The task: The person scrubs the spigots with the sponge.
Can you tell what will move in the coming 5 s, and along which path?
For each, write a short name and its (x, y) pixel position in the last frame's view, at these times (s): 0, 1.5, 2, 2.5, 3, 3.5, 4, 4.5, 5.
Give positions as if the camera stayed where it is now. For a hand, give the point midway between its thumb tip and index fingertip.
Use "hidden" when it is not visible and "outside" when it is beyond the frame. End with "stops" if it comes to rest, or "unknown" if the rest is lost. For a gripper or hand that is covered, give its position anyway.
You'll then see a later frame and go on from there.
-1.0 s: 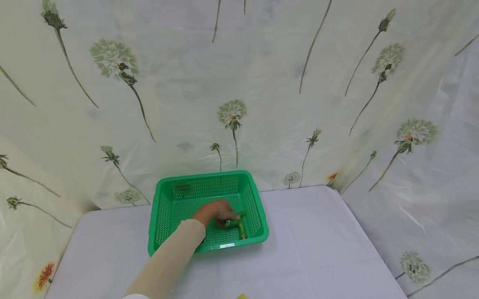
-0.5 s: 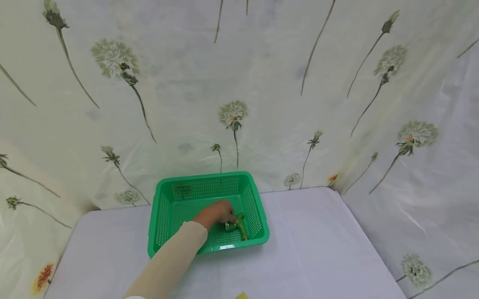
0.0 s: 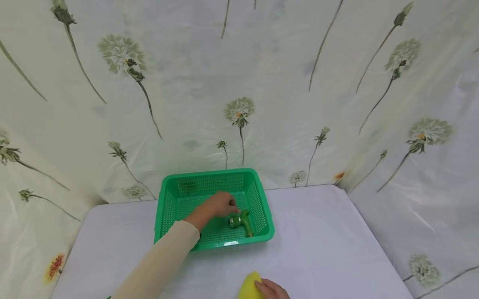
green spigot: hidden hidden outside (108, 298) (181, 258) (198, 264) (201, 269) (197, 269) (197, 267)
yellow sponge: hidden (260, 257) (259, 261) (257, 260) (217, 267) (224, 255) (225, 253) (228, 259) (226, 265)

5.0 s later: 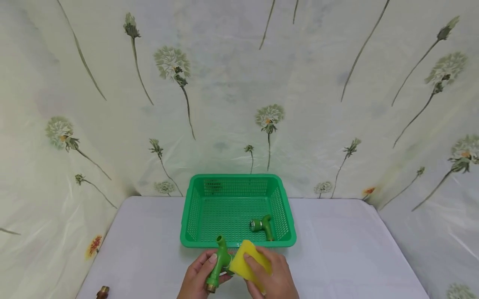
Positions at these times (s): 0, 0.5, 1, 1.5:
yellow sponge: (249, 262) (245, 267) (235, 278) (237, 279)
right hand: (254, 263) (251, 265) (241, 278) (244, 274)

